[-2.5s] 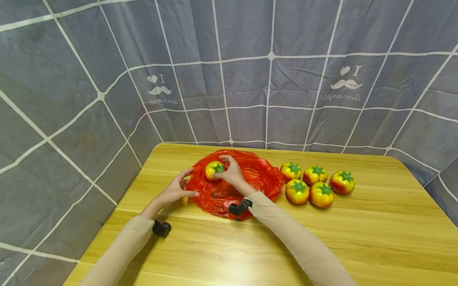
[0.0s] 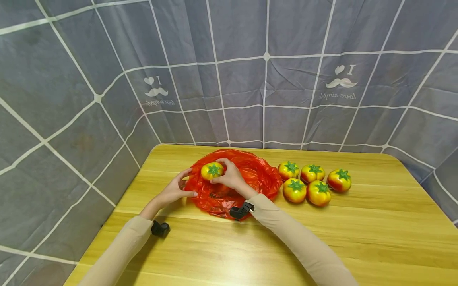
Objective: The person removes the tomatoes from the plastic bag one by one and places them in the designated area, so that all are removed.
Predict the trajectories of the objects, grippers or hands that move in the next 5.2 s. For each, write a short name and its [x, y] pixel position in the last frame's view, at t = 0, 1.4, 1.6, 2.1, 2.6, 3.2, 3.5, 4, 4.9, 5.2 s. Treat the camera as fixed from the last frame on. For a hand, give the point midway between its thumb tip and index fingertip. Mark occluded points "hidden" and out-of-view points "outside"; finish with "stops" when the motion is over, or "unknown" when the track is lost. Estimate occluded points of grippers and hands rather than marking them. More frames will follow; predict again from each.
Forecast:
yellow-red tomato with green top: [212, 171] [238, 167] [243, 168] [258, 171] [274, 175] [301, 181] [313, 183] [336, 185] [353, 191] [354, 194]
right hand: [211, 171] [238, 168] [243, 168] [257, 171] [273, 175] [301, 181] [314, 183] [336, 185] [355, 191] [355, 194]

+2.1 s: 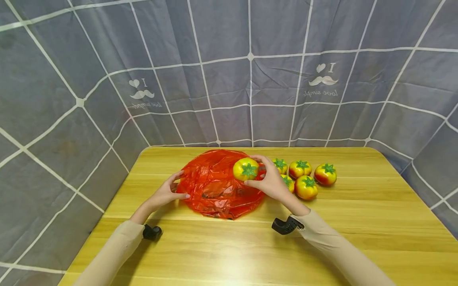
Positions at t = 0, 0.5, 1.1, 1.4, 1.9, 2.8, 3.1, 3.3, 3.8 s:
yellow-red tomato with green top: [246, 169] [262, 172] [288, 177] [299, 178] [320, 179] [338, 184] [338, 187] [336, 189] hidden
right hand: [245, 169] [261, 173] [288, 178] [300, 179] [321, 180] [339, 184] [340, 187] [339, 188] unknown

